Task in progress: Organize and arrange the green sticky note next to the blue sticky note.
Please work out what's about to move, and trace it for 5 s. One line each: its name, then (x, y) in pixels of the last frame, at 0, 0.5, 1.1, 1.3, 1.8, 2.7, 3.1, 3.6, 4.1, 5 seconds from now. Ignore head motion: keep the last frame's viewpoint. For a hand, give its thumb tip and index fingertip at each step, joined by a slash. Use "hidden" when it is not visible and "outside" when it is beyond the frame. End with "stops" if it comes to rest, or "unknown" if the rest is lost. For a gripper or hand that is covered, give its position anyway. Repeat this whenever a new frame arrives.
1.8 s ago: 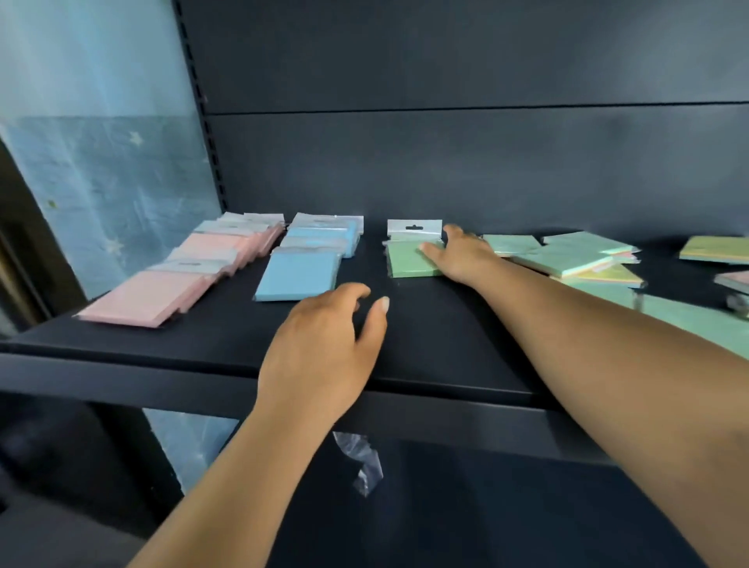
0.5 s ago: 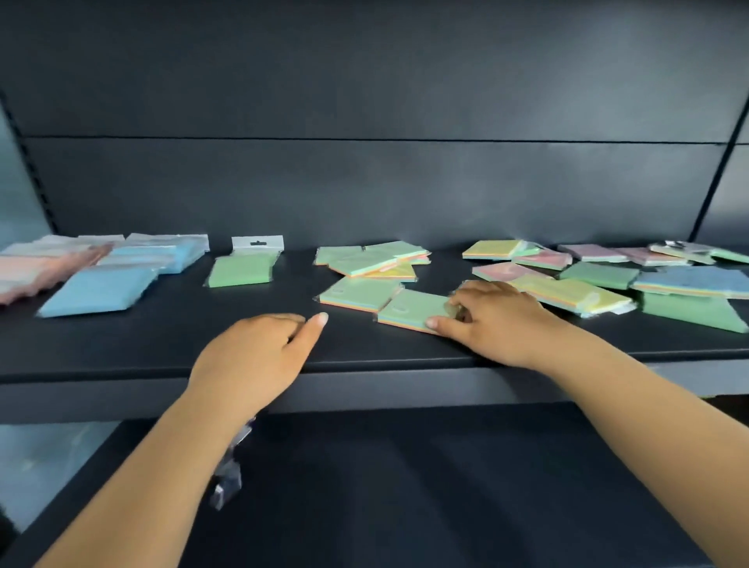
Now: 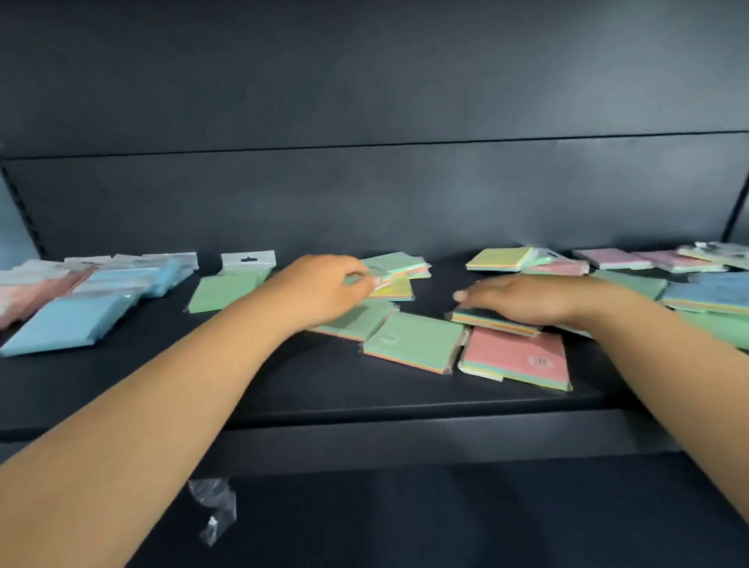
green sticky note pack with hang tab: (719, 328) (719, 328) (719, 328) (719, 328) outside outside (597, 240) (547, 233) (542, 231) (478, 306)
green sticky note pack with hang tab: (632, 283) (632, 283) (632, 283) (632, 283) (632, 283) (632, 283) (632, 283) (614, 289) (635, 260) outside
pink-topped sticky note pad: (516, 357) (516, 357) (516, 357) (545, 361) (525, 356) stops
yellow-topped sticky note pad: (557, 312) (546, 305) (520, 300) stops
blue-topped sticky note pad: (494, 320) (467, 312) stops
blue-topped sticky note pad: (708, 296) (708, 296) (708, 296) (708, 296) (708, 296) (728, 306) (737, 310) outside stops
left hand: (379, 271)/(371, 273) (472, 327)/(486, 294) (525, 335)/(534, 302) (613, 353)/(583, 333) outside/(676, 343) (728, 289)/(737, 270) (576, 239)/(580, 221) (534, 234)/(523, 215) (529, 231)/(512, 212) (448, 326)/(432, 274)
right hand: (450, 290)/(444, 310) (514, 252)/(499, 278) (629, 255)/(612, 281) (701, 296)/(703, 295) outside outside/(744, 262) (724, 270)/(679, 291) (606, 285)/(636, 284) (621, 270)/(634, 237) (692, 314)/(693, 264)

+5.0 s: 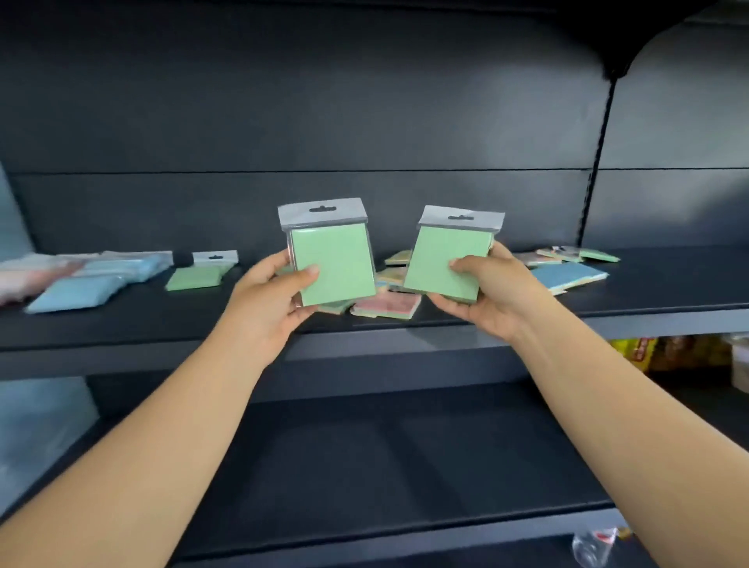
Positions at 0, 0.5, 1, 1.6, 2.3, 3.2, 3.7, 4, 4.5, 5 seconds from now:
green sticky note pack with hang tab: (331, 259) (160, 258) (171, 271) (189, 282) (138, 271) hidden hidden hidden hidden hidden
green sticky note pack with hang tab: (451, 258) (296, 247) (251, 243) (245, 276) (210, 298) (199, 290) stops
left hand: (316, 270)/(311, 244) (141, 270)/(137, 249) (167, 275)/(163, 269) (177, 282)/(169, 286) (118, 305)/(122, 292) (381, 325)/(387, 321) (601, 354)/(585, 337) (611, 311)/(593, 305) (619, 268)/(592, 262) (607, 266)/(579, 261)
right hand: (447, 265)/(450, 240) (276, 259)/(277, 237) (221, 250)/(225, 231) (219, 276)/(215, 265) (183, 289)/(204, 295) (443, 328)/(452, 298) (688, 366)/(693, 371) (662, 309)/(663, 314) (643, 255)/(646, 265) (589, 246)/(585, 252)

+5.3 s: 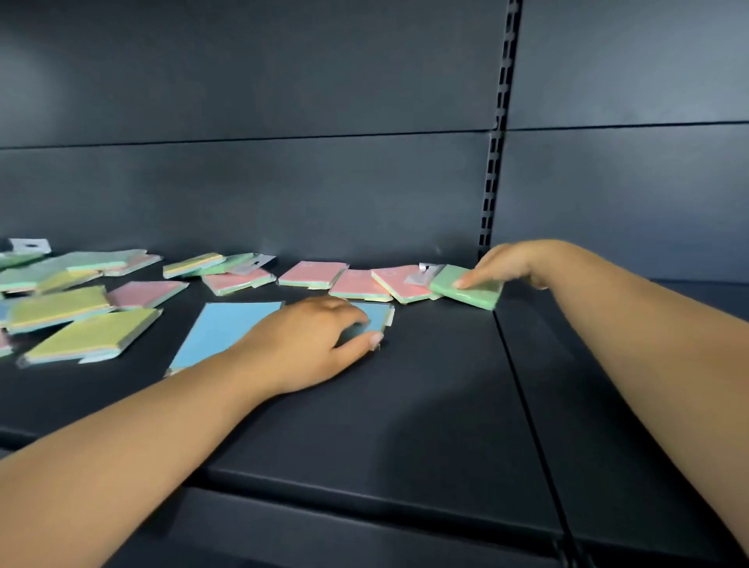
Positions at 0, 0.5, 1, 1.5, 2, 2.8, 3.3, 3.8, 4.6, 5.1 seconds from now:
green sticky note pack with crumpled tab: (466, 287) (396, 241) (259, 218) (259, 215) (259, 218) (16, 179) outside outside outside outside
green sticky note pack with hang tab: (232, 263) (232, 263) (232, 263) (231, 267) (216, 243) outside outside outside outside hidden
yellow-topped sticky note pad: (193, 265) (193, 265) (193, 265) (195, 269) (162, 277) stops
left hand: (383, 331)/(373, 322) (321, 287)/(313, 296) (194, 262)/(207, 245) (238, 259)/(237, 271) (238, 245)/(231, 233) outside outside outside outside outside
right hand: (448, 287)/(468, 285) (406, 234)/(402, 224) (267, 215)/(269, 210) (265, 212)/(266, 207) (265, 217)/(268, 209) (32, 187)/(24, 170) outside outside outside outside

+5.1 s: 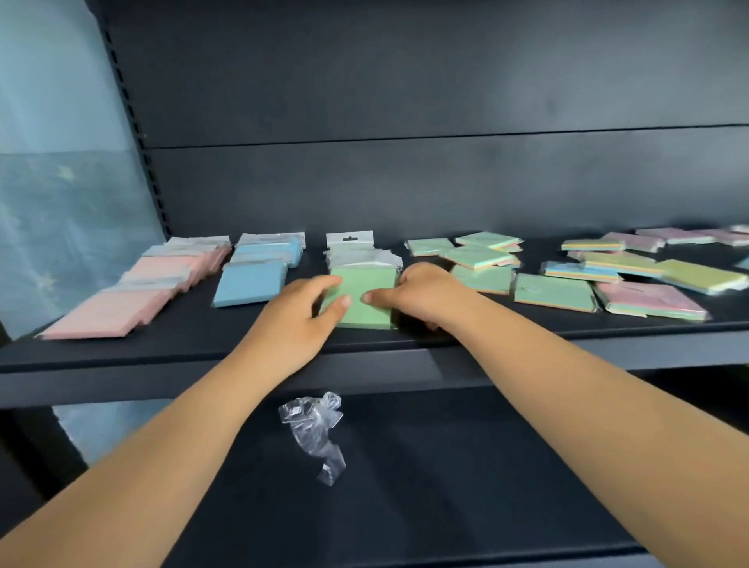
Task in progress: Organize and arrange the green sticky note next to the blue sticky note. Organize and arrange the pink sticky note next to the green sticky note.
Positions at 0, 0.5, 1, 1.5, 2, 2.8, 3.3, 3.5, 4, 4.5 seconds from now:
pink-topped sticky note pad: (650, 300) (650, 300) (650, 300) (650, 300) (712, 297) (682, 259) (638, 260) (611, 248) (470, 222) (449, 211)
green-topped sticky note pad: (488, 240) (488, 240) (488, 240) (488, 240) (488, 240) (488, 240) (488, 240) (488, 240) (488, 240) (537, 247)
green-topped sticky note pad: (476, 256) (476, 256) (476, 256) (476, 256) (476, 256) (486, 256) (524, 256) (520, 256) (511, 254) (511, 254)
left hand: (346, 291)/(342, 271) (363, 317)/(358, 292) (549, 304)/(524, 277) (578, 303)/(550, 281) (589, 309)/(609, 302) (529, 266)/(477, 250) (540, 241)/(508, 230) (577, 216)/(556, 224) (468, 206)/(468, 203) (447, 202)/(455, 198)
right hand: (361, 293)/(404, 298) (443, 309)/(457, 314) (642, 296)/(619, 289) (696, 282)/(668, 294) (715, 300)/(718, 274) (695, 252)/(684, 263) (652, 261)/(667, 236) (636, 244)/(642, 205) (548, 214)/(536, 216) (525, 224)/(527, 240)

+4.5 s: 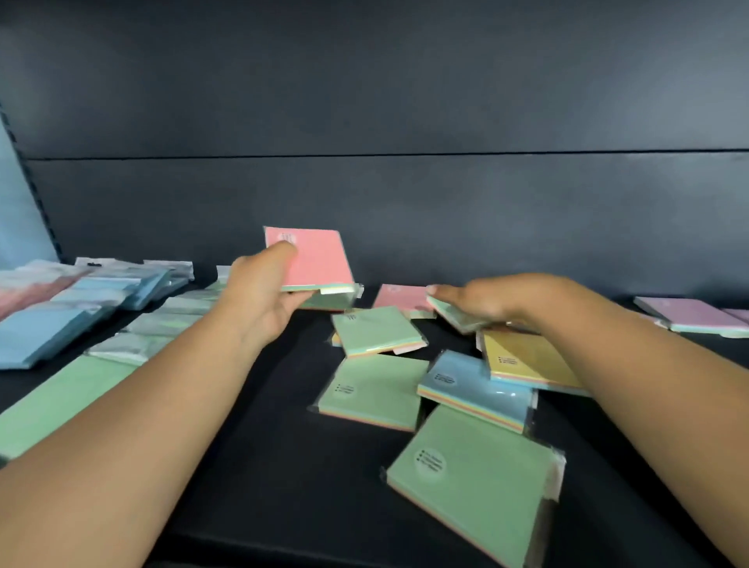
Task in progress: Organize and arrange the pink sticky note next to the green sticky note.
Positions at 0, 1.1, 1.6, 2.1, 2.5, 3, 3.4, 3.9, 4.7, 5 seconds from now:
pink-topped sticky note pad: (310, 259) (304, 250) (275, 239) (127, 213) (160, 242) (159, 236) (260, 249) (323, 284) (342, 298) (299, 303)
pink-topped sticky note pad: (404, 300) (398, 279) (370, 225) (278, 237) (295, 275) (363, 284) (404, 286) (425, 290) (409, 295) (359, 295)
green-topped sticky note pad: (459, 314) hidden (478, 318) (478, 318) (478, 318) hidden hidden hidden hidden hidden
left hand: (296, 249)/(300, 246) (295, 242)/(277, 233) (272, 237)/(259, 217) (108, 208)/(83, 190) (137, 240)/(119, 223) (140, 236)/(124, 217) (249, 250)/(248, 234) (320, 278)/(320, 266) (319, 274)/(299, 291) (303, 307)/(285, 328)
right hand: (427, 285)/(449, 302) (399, 295)/(413, 257) (380, 224)/(386, 207) (289, 224)/(286, 225) (317, 263)/(299, 269) (375, 264)/(371, 274) (413, 268)/(404, 273) (435, 274)/(425, 273) (413, 291)/(412, 285) (361, 291)/(363, 284)

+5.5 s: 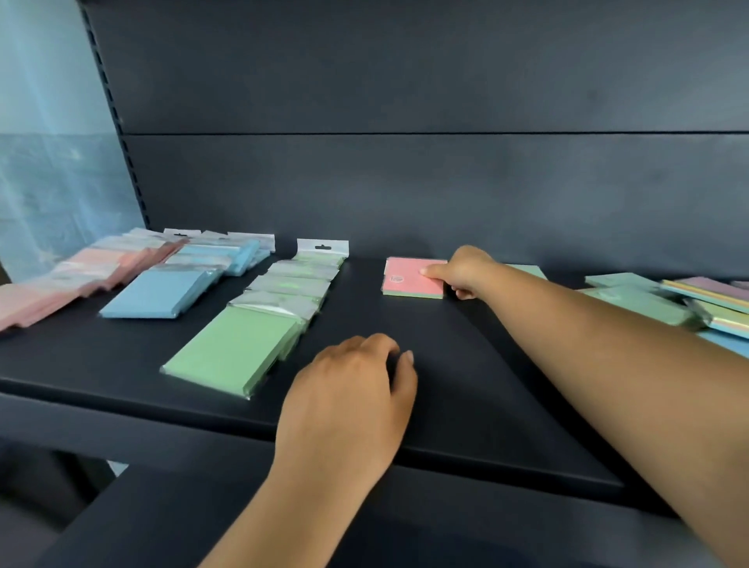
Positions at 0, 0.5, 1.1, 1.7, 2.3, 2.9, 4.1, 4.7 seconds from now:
pink-topped sticky note pad: hidden hidden outside outside outside outside (736, 297) outside
yellow-topped sticky note pad: hidden hidden (693, 289) (693, 289) (693, 289) (693, 289) (693, 289) outside
left hand: (413, 337)/(405, 342) (530, 310)/(503, 320) outside outside/(743, 301) outside/(701, 291) outside/(729, 288) (748, 300)/(668, 289) outside
right hand: (422, 266)/(449, 277) (574, 274)/(586, 268) outside outside outside outside outside outside

